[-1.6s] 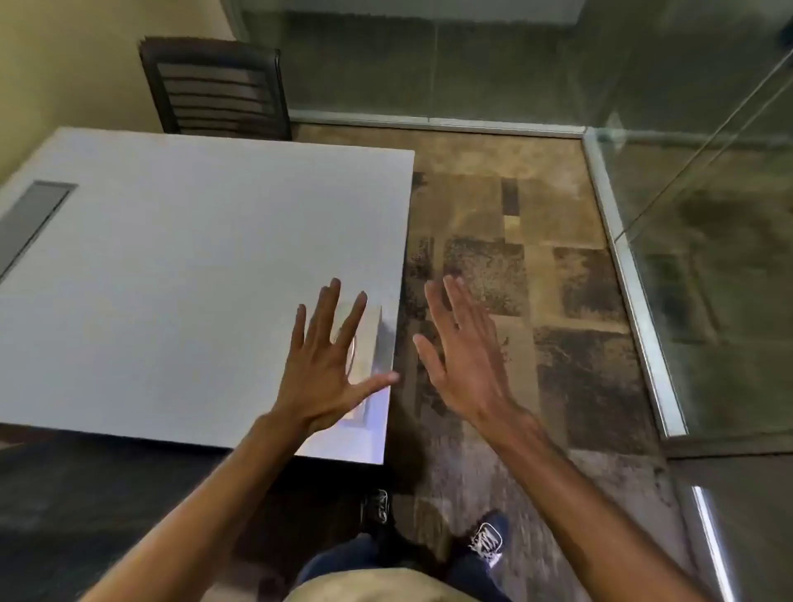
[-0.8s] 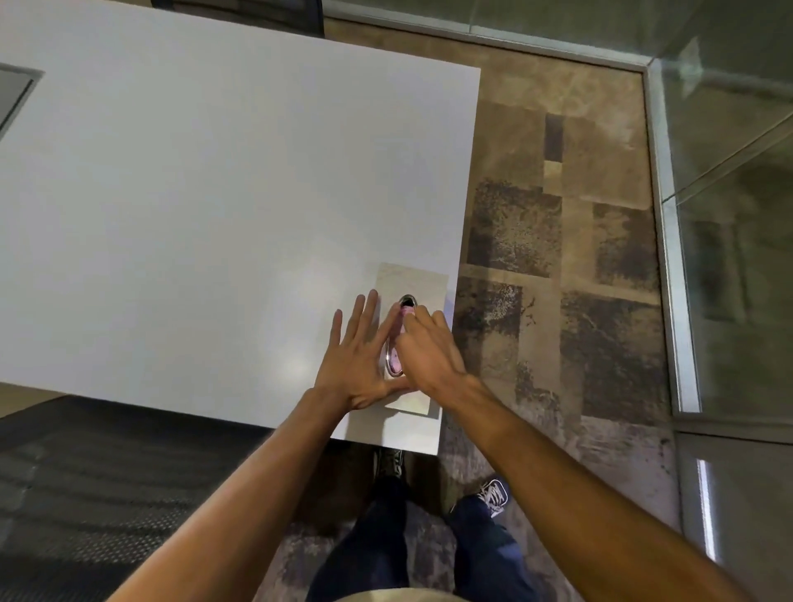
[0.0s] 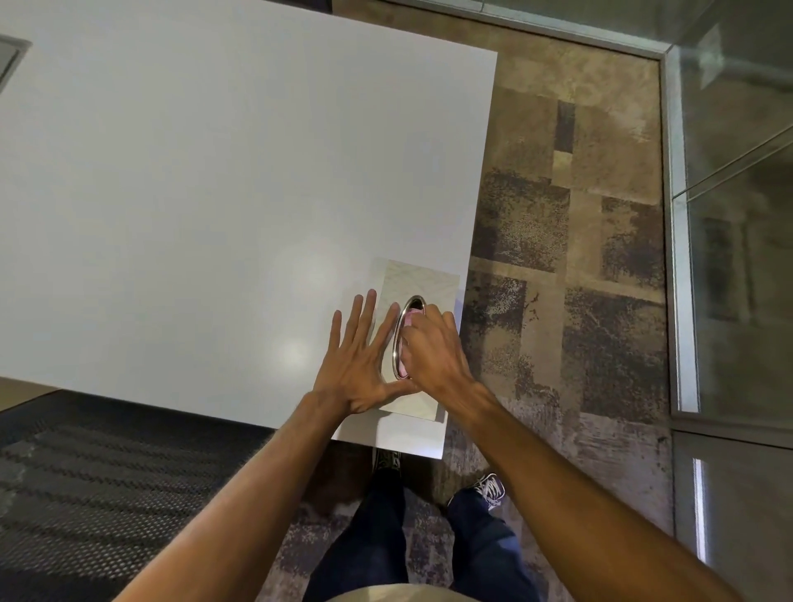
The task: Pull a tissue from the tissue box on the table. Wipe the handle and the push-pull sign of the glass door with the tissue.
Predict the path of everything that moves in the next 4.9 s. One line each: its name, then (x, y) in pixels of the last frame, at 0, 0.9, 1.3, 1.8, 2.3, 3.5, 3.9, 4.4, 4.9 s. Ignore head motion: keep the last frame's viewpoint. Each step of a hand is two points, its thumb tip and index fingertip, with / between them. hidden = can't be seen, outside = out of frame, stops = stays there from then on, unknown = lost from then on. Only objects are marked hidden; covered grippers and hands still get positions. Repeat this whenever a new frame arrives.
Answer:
white tissue: (408, 323) (478, 331) (687, 356) outside outside hidden hidden outside hidden
left hand: (421, 381)/(392, 303) (431, 366)/(409, 288) (563, 366)/(558, 267) outside outside unknown
right hand: (406, 348)/(408, 339) (480, 339)/(493, 324) (683, 338)/(705, 348) outside outside unknown

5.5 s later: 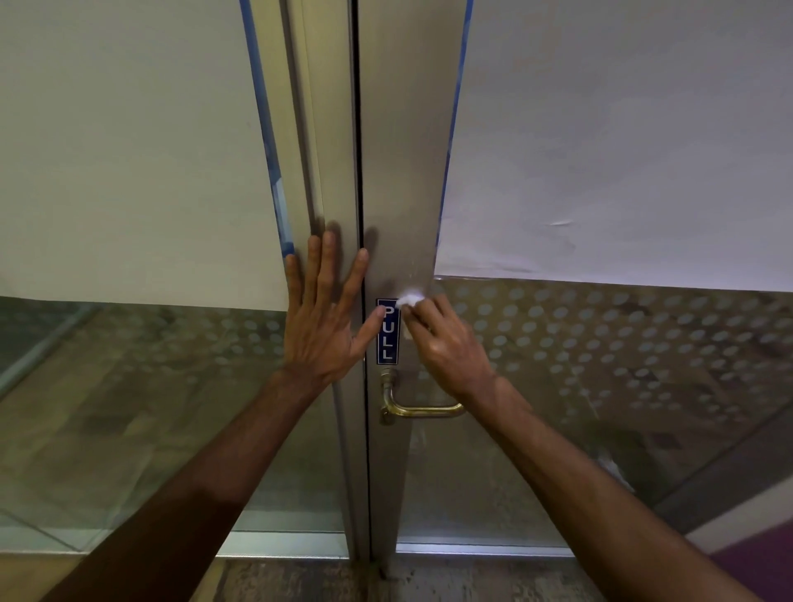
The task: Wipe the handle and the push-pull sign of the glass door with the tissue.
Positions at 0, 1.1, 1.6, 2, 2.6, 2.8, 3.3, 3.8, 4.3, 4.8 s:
white tissue: (410, 300) (402, 292) (401, 291) (397, 345) (397, 341) (398, 305) (397, 298) (402, 332) (408, 286) (407, 285)
right hand: (411, 328)/(409, 305) (427, 332)/(415, 291) (426, 329)/(416, 285) (429, 382)/(410, 341) (424, 379)/(408, 339) (434, 335)/(416, 300) (430, 305)/(404, 294) (439, 356)/(409, 335) (425, 341)/(411, 300) (421, 343)/(407, 296)

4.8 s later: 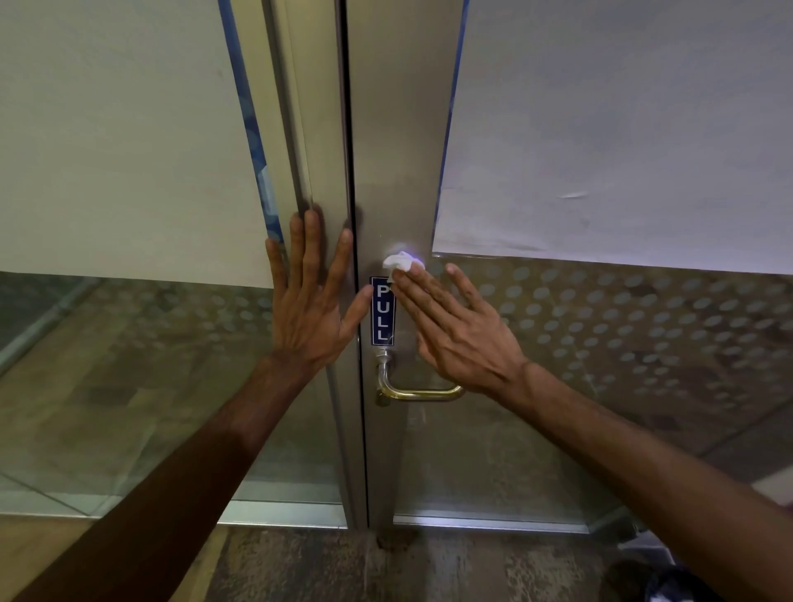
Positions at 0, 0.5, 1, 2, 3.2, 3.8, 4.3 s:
white tissue: (401, 262) (410, 276) (406, 317) (408, 320) (373, 383) (381, 392) (436, 389)
left hand: (372, 284)/(341, 229) (373, 283)/(341, 228) (370, 281)/(340, 227) (371, 281)/(340, 229) (363, 348)/(340, 302) stops
right hand: (415, 325)/(402, 274) (405, 339)/(402, 288) (400, 376)/(401, 328) (439, 339)/(417, 329) (383, 380)/(384, 385) (397, 414)/(387, 405) (455, 402)/(442, 397)

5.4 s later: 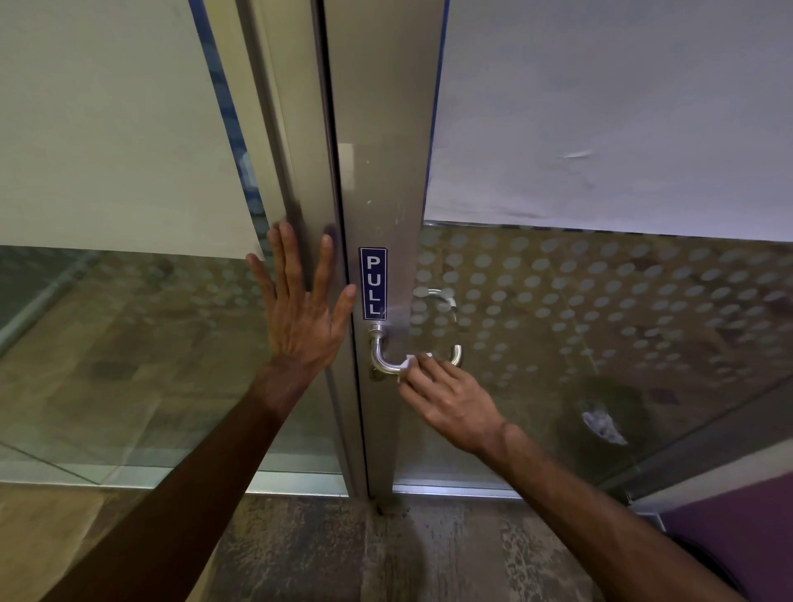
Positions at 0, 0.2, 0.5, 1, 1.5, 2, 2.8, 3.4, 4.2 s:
white tissue: (410, 361) (439, 358) (446, 352) (454, 355) (451, 367) (375, 358) (386, 350) (434, 360) (464, 361)
right hand: (423, 376)/(411, 373) (449, 381)/(435, 361) (449, 370)/(444, 344) (452, 358)/(459, 353) (442, 379)/(447, 366) (391, 378)/(378, 362) (387, 382)/(385, 386) (451, 380)/(438, 373) (456, 364)/(465, 355)

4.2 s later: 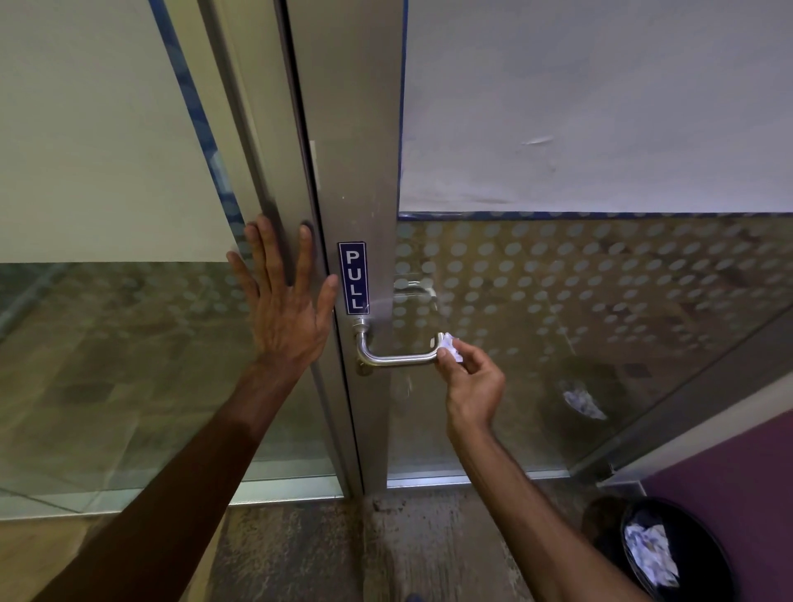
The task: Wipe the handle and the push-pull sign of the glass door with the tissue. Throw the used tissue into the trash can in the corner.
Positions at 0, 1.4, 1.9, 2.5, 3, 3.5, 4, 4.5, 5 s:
white tissue: (447, 348) (379, 396) (424, 458) (616, 533) outside outside outside outside (777, 578)
left hand: (332, 271)/(295, 225) (372, 392)/(364, 355) (406, 458)/(402, 449) (598, 562)/(610, 534) outside outside outside outside/(764, 495) (756, 547)/(730, 506)
right hand: (440, 350)/(449, 341) (391, 403)/(392, 382) (452, 454)/(459, 460) (622, 580)/(614, 559) outside outside outside outside (792, 585)/(787, 577)

